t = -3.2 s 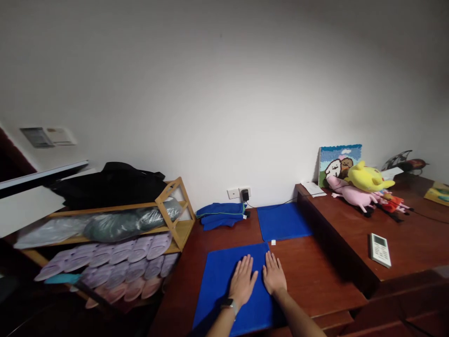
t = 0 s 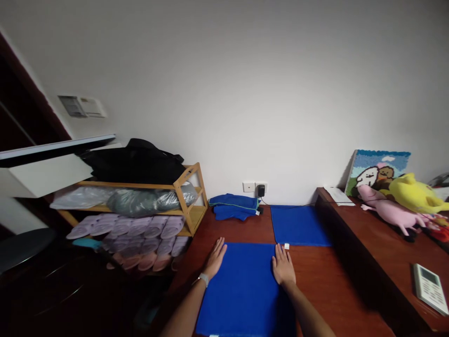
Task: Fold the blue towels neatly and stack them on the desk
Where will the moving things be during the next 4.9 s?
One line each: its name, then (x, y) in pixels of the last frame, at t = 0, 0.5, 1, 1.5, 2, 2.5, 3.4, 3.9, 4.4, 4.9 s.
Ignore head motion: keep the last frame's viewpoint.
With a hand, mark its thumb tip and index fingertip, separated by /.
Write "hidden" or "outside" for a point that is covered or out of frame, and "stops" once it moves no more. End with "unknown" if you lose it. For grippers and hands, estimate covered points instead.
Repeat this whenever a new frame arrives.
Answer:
left hand: (224, 247)/(223, 239) (224, 281)/(225, 262) (205, 276)/(205, 263) (208, 277)/(212, 263) (211, 277)/(210, 264) (210, 275)/(210, 262) (282, 308)/(280, 284) (221, 308)/(216, 285) (223, 306)/(217, 283) (222, 301)/(220, 283)
right hand: (274, 256)/(277, 246) (274, 258)/(277, 247) (273, 258)/(277, 247) (274, 257)/(277, 246) (275, 256)/(278, 244) (280, 296)/(283, 277) (280, 297)/(279, 278) (281, 297)/(281, 277) (281, 314)/(285, 292) (280, 310)/(282, 289)

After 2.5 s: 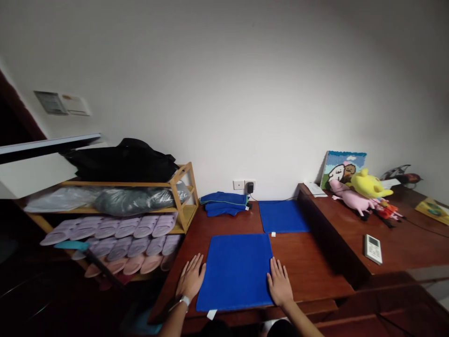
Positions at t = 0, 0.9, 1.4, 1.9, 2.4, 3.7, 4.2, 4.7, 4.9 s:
left hand: (205, 264)/(204, 255) (270, 283)/(268, 265) (217, 290)/(211, 272) (218, 289)/(212, 271) (217, 285)/(214, 272) (224, 279)/(217, 262) (222, 279)/(217, 262) (263, 269)/(261, 253) (261, 268)/(258, 253)
right hand: (268, 274)/(271, 260) (268, 274)/(267, 261) (268, 274)/(269, 260) (269, 287)/(272, 271) (268, 285)/(270, 269) (267, 270)/(270, 257) stops

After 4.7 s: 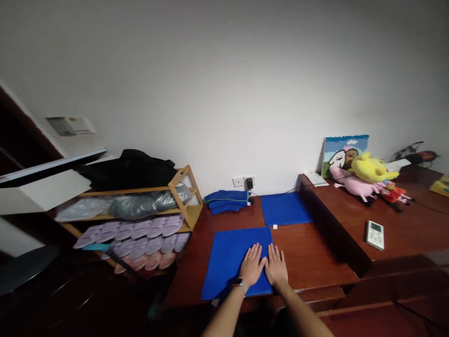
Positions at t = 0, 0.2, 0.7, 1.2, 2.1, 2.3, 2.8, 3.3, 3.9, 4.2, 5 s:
left hand: (264, 261)/(262, 246) (262, 260)/(259, 246) (226, 262)/(221, 249) (224, 263)/(221, 250) (255, 255)/(252, 240) (231, 256)/(228, 242) (225, 257)/(221, 243) (224, 258)/(220, 244) (263, 239)/(262, 229) (239, 240)/(237, 231) (221, 242)/(219, 233)
right hand: (266, 259)/(269, 247) (266, 259)/(269, 247) (265, 258)/(269, 247) (262, 247)/(267, 237) (264, 248)/(266, 238) (264, 247)/(267, 237) (263, 242)/(265, 232) (262, 237)/(266, 228) (263, 238)/(265, 229) (262, 237)/(266, 229) (263, 243)/(267, 234)

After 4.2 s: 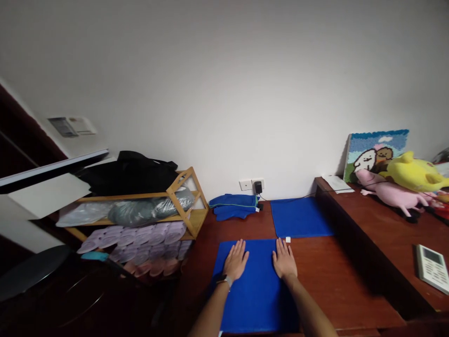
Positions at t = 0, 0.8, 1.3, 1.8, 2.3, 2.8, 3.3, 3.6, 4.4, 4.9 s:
left hand: (247, 253)/(245, 241) (227, 254)/(224, 242) (225, 252)/(223, 240) (268, 279)/(267, 260) (227, 279)/(222, 262) (228, 276)/(222, 261) (282, 297)/(280, 274) (263, 302)/(261, 278) (235, 309)/(228, 286) (279, 316)/(277, 288)
right hand: (274, 251)/(277, 240) (275, 259)/(279, 247) (275, 261)/(279, 249) (276, 263)/(279, 250) (276, 265)/(281, 253) (282, 288)/(284, 270) (281, 288)/(282, 270) (282, 287)/(284, 269) (284, 310)/(286, 288) (283, 309)/(284, 286)

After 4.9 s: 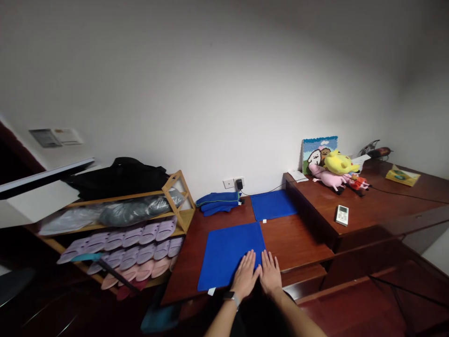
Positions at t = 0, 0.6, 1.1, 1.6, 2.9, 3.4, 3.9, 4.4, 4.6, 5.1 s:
blue square towel: (233, 254) (233, 254) (233, 254) (233, 254) (233, 254) (233, 254) (233, 254) (216, 266) (214, 267) (224, 292)
blue square towel: (273, 205) (273, 205) (273, 205) (273, 205) (272, 210) (272, 216) (275, 220) (273, 224) stops
left hand: (257, 268)/(255, 252) (211, 282)/(207, 268) (209, 282)/(209, 269) (209, 283)/(210, 270) unknown
right hand: (260, 265)/(261, 252) (261, 266)/(263, 252) (261, 266)/(262, 252) (265, 254)/(263, 245) (264, 235)/(263, 227) (270, 239)/(268, 231) (274, 245)/(272, 236) (255, 292)/(247, 279) (255, 280)/(248, 279) (277, 245)/(271, 240)

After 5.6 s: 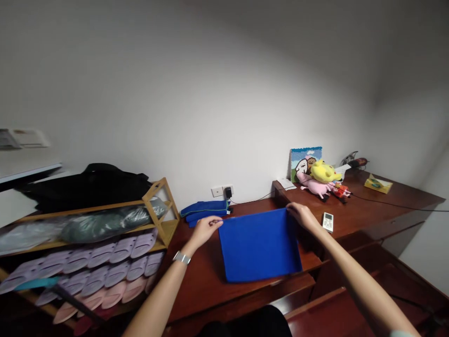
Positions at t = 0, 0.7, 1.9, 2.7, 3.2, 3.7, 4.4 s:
blue square towel: (259, 245) (265, 224) (261, 229) (260, 226) (259, 216) (258, 209) (252, 209)
left hand: (223, 220)/(222, 220) (247, 249)/(250, 251) (210, 252)/(210, 250) (210, 252)/(211, 249) (209, 253)/(211, 249) (209, 254)/(211, 250) (208, 259)/(211, 251)
right hand: (288, 208)/(285, 208) (295, 238)/(291, 239) (276, 212)/(278, 213) (277, 217)/(279, 214) (256, 230)/(260, 223) (256, 219)/(259, 213) (226, 219)/(222, 212)

